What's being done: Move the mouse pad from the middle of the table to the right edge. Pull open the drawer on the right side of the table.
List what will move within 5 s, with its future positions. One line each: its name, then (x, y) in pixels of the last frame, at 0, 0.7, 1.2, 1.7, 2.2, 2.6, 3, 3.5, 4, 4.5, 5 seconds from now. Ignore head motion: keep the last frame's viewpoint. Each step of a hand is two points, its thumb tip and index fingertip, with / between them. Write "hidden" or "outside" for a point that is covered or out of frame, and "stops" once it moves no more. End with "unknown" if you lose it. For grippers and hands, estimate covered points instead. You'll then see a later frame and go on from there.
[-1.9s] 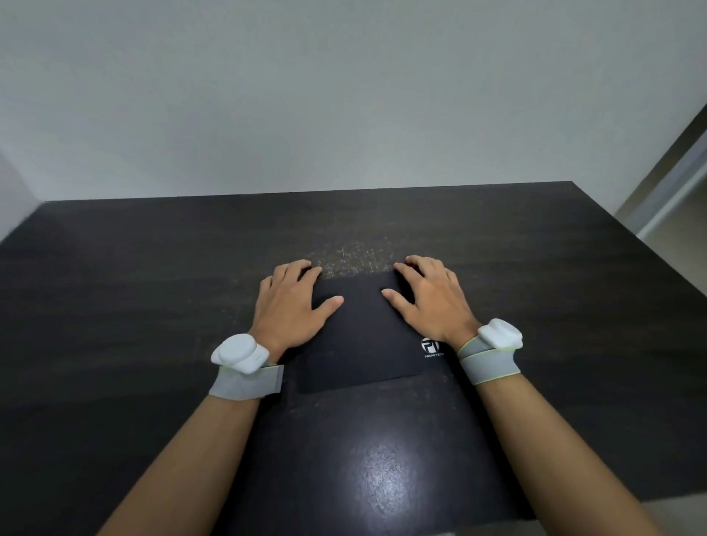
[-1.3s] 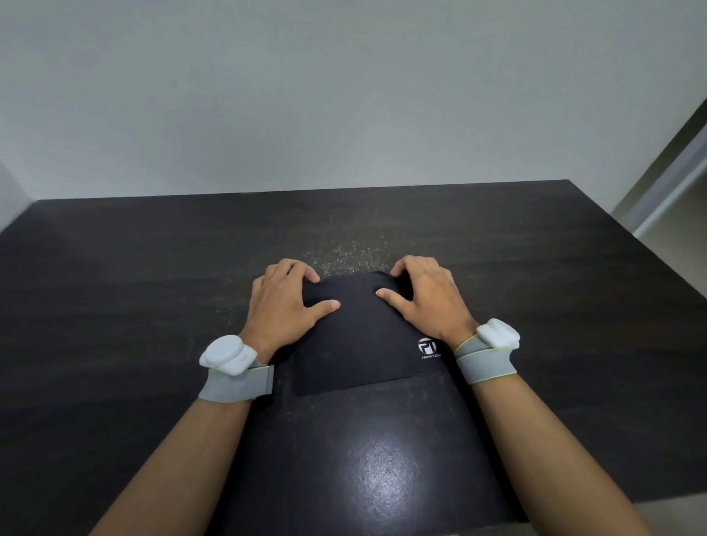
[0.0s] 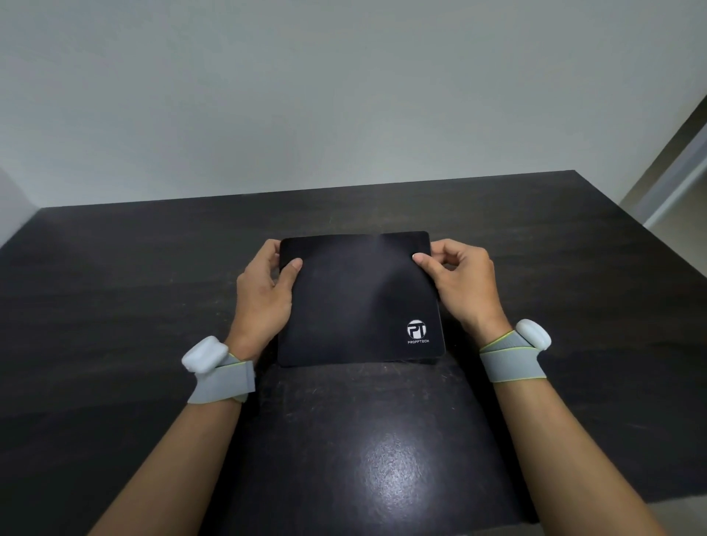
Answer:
black mouse pad with white logo: (358, 298) (435, 300) (545, 349) (594, 382) (593, 386) (598, 387) (605, 389) (613, 393) stops
dark wooden desk drawer: hidden hidden hidden hidden hidden (599, 503) (599, 503) (599, 503) (599, 503) (618, 502) (686, 523)
left hand: (297, 259)/(300, 254) (377, 246)/(379, 242) (492, 282)/(490, 282) (548, 310)/(546, 305) (544, 330)/(533, 294) (604, 385)/(601, 348) (622, 404)/(617, 362) (663, 428)/(658, 384) (669, 429)/(661, 387) stops
right hand: (415, 255)/(417, 255) (504, 258)/(507, 263) (628, 320)/(630, 325) (683, 366)/(688, 371) (695, 379)/outside (660, 403)/(668, 380) (691, 433)/(701, 422) outside (635, 479)/(645, 481) (637, 480)/(651, 485) outside

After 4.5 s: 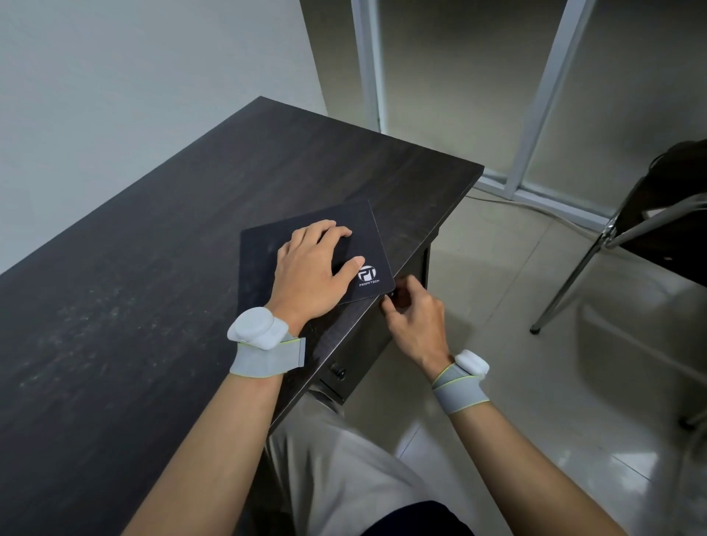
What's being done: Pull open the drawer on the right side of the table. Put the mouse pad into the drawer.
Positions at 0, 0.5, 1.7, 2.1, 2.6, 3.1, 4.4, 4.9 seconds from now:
dark wooden desk drawer: (370, 324) (401, 304) (420, 318) (410, 328) stops
left hand: (358, 256)/(346, 231) (358, 254)/(348, 231) (359, 255)/(347, 230) (355, 255)/(344, 228) (339, 256)/(327, 229) (308, 254)/(295, 231) (273, 249)/(245, 230) (243, 262)/(235, 248)
right hand: (384, 297)/(390, 294) (417, 317)/(421, 309) (460, 347)/(464, 339) (480, 335)/(479, 334) (433, 253)/(433, 255) (354, 240)/(361, 218) (342, 238)/(360, 212) (351, 225)/(361, 221)

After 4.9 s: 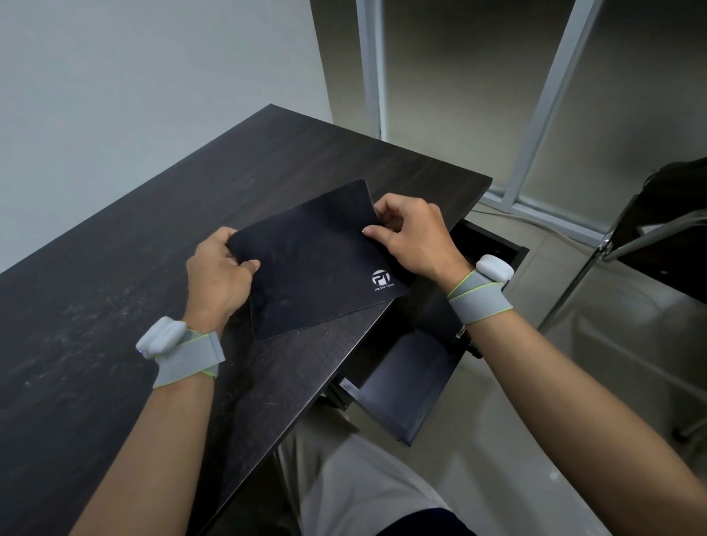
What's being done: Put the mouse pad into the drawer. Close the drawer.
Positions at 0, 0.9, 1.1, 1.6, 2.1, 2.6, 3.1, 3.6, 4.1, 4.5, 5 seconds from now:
black mouse pad with white logo: (320, 260) (370, 257) (406, 267) (449, 296) (460, 309) (440, 316) (430, 319) (434, 324) (438, 335) stops
left hand: (258, 264)/(250, 250) (289, 259)/(285, 238) (320, 275)/(318, 255) (369, 320)/(372, 297) (381, 367)/(409, 345) (373, 386)/(407, 354) (407, 365)/(379, 307) (406, 369)/(373, 309) (425, 344)/(432, 325) (360, 272)/(348, 251) (359, 271)/(344, 247)
right hand: (366, 231)/(377, 227) (415, 215)/(421, 204) (439, 218)/(444, 204) (454, 242)/(457, 234) (453, 258)/(464, 258) (450, 267)/(441, 266) (436, 271)/(437, 255) (439, 266)/(433, 264) (429, 234)/(437, 238) (395, 256)/(395, 244) (390, 258)/(389, 248)

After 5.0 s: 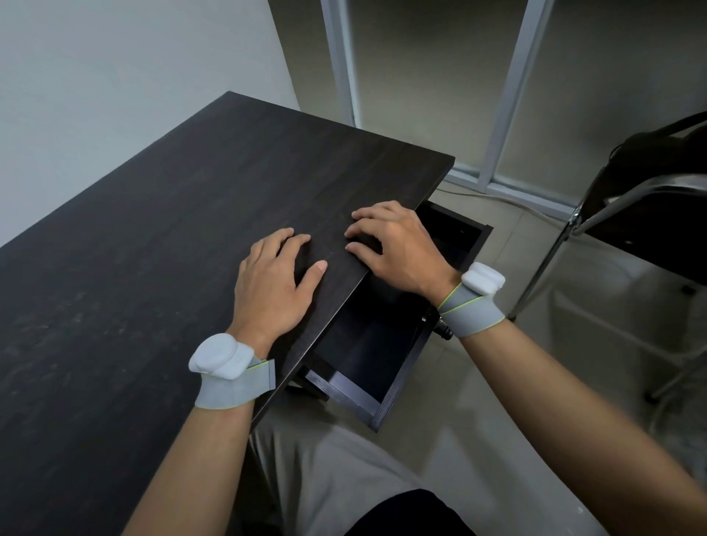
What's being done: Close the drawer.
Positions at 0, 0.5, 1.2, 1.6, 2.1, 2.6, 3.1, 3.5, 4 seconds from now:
dark wooden desk drawer: (399, 313) (399, 313) (399, 313) (402, 314) (398, 312) (386, 298) (365, 295) (351, 319) (351, 323)
right hand: (351, 245)/(350, 234) (407, 236)/(407, 233) (458, 308)/(459, 314) (440, 329)/(442, 326) (439, 326)/(441, 323) (413, 306)/(414, 303) (377, 287)/(378, 281) (366, 283)/(367, 279) (374, 275)/(370, 270)

